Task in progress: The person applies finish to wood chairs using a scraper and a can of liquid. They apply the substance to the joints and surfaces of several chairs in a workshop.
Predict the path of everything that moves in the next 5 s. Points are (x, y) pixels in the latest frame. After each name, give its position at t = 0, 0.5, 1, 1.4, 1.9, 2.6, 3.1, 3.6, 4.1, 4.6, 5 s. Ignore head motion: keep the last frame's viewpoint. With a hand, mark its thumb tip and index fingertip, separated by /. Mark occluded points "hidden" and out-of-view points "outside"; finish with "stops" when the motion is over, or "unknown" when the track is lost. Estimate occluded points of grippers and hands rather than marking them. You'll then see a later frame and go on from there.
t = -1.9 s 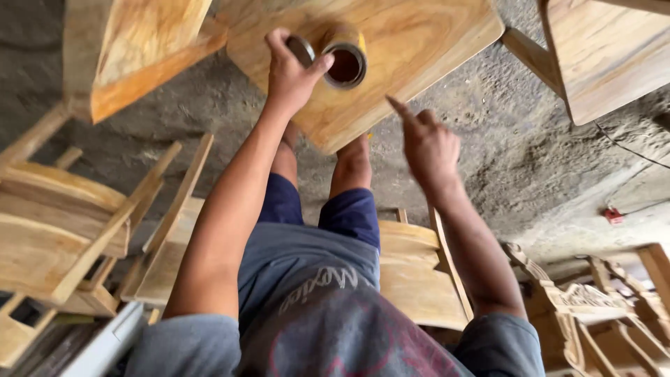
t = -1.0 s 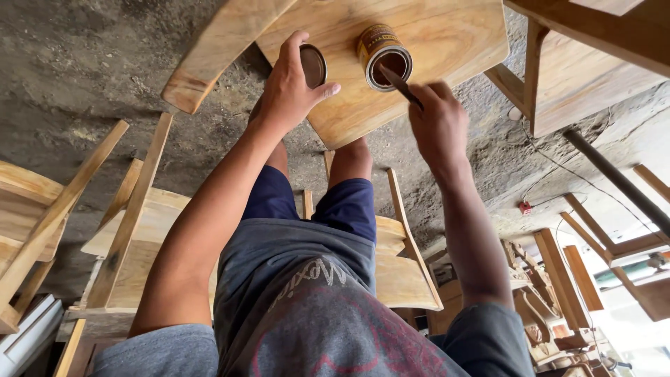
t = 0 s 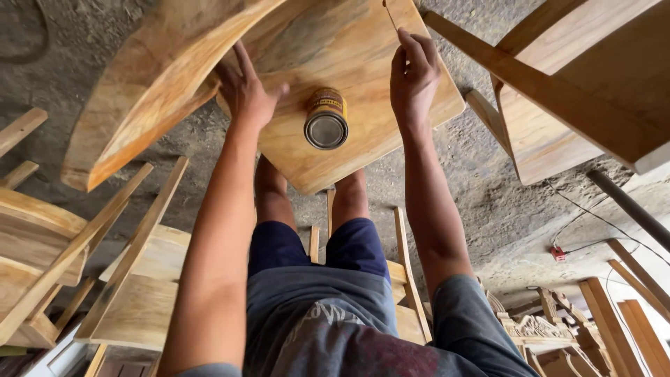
small yellow tin can: (326, 117) (326, 117) (326, 117) (326, 117) (326, 117) (326, 117) (326, 117) (257, 131) stops
round metal can lid: (326, 131) (326, 131) (326, 131) (326, 131) (326, 131) (326, 131) (326, 131) (259, 152) stops
narrow metal scraper: (396, 26) (389, 16) (394, 22) (388, 14) (387, 20) (404, 31) (402, 53) (356, 29) (352, 27) (345, 37) (314, 38)
left hand: (292, 91)/(239, 41) (298, 100)/(235, 56) (299, 102)/(245, 64) (299, 101)/(236, 56) (299, 101)/(239, 59) (298, 101)/(237, 56) (321, 133)/(311, 84) (254, 155)/(275, 132) (247, 149)/(267, 133) stops
right hand: (403, 46)/(400, 31) (398, 28)/(396, 9) (394, 31)/(391, 12) (396, 32)/(391, 10) (395, 28)/(389, 9) (403, 34)/(399, 18) (392, 73)/(399, 58) (354, 42)/(361, 25) (348, 29)/(360, 13) (343, 26)/(352, 14) (310, 26)/(316, 21)

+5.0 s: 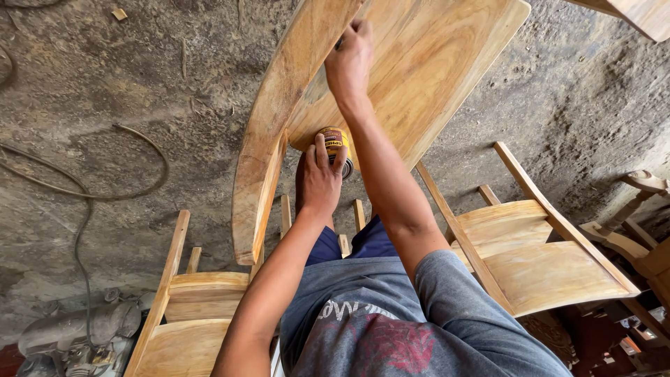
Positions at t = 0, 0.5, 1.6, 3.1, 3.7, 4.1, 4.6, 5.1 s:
small yellow tin can: (334, 151) (333, 151) (335, 151) (357, 64) (365, 62) (365, 57) (364, 57) (371, 59)
round metal can lid: (345, 168) (345, 168) (346, 167) (349, 72) (359, 71) stops
narrow metal scraper: (340, 43) (319, 81) (360, 28) (495, 92) (458, 9) (451, 5) (440, 7) (506, 38)
left hand: (332, 169)/(343, 145) (332, 168)/(342, 145) (332, 167)/(343, 146) (370, 60)/(345, 44) (370, 59)/(349, 49) stops
right hand: (332, 35)/(335, 26) (326, 28)/(333, 19) (364, 34)/(365, 14) (495, 104)/(501, 86) (458, 23)/(458, 4) (457, 21)/(454, 3) (453, 20)/(445, 2) (511, 58)/(513, 44)

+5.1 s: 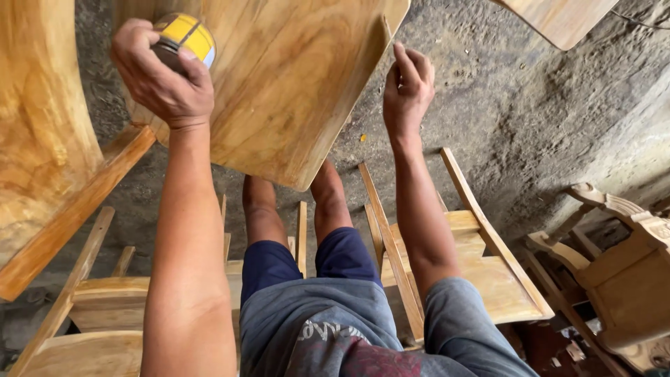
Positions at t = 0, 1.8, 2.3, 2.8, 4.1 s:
narrow metal scraper: (389, 34) (356, 136) (344, 131) hidden (329, 181)
right hand: (398, 58)/(396, 41) (353, 137)/(347, 124) (347, 131)/(340, 121) (347, 168)/(341, 159) (340, 189)/(337, 185)

